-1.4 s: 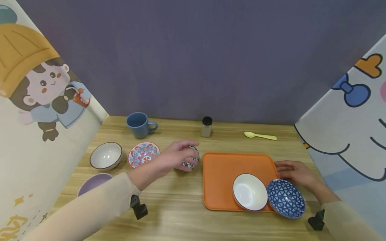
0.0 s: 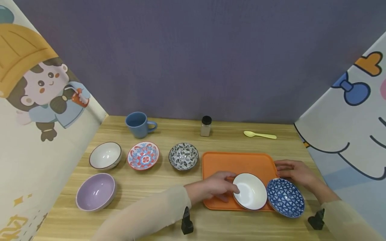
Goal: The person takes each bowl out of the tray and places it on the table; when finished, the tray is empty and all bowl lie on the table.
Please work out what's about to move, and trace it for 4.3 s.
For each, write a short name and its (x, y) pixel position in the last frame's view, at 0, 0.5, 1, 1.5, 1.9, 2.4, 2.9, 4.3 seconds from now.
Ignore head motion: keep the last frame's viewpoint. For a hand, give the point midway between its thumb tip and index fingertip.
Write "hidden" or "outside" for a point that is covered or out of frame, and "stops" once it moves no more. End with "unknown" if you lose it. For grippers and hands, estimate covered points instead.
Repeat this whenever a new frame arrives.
white bowl with dark rim: (250, 191) (250, 193) (250, 193) (250, 193) (252, 193) (233, 183) (198, 174) (150, 190)
left hand: (241, 185) (243, 185) (242, 185) (241, 185) (241, 185) (220, 176) (184, 170) (136, 192)

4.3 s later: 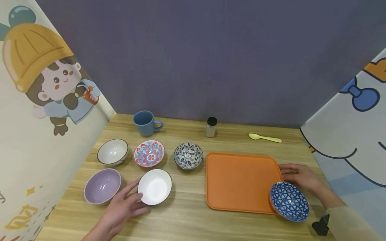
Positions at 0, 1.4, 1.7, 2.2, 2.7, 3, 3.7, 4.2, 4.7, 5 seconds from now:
left hand: (141, 188) (136, 176) (154, 156) (217, 153) (253, 173) (263, 183) (277, 192) (280, 195) (278, 195) (274, 192)

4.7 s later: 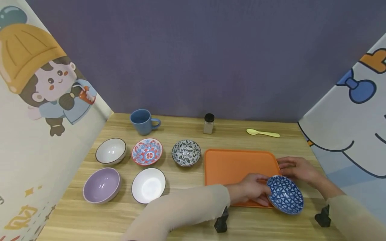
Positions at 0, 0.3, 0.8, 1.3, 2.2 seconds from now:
blue triangle-patterned bowl: (285, 195) (282, 193) (268, 182) (229, 179) (197, 185)
left hand: (276, 190) (272, 186) (256, 176) (218, 176) (185, 188)

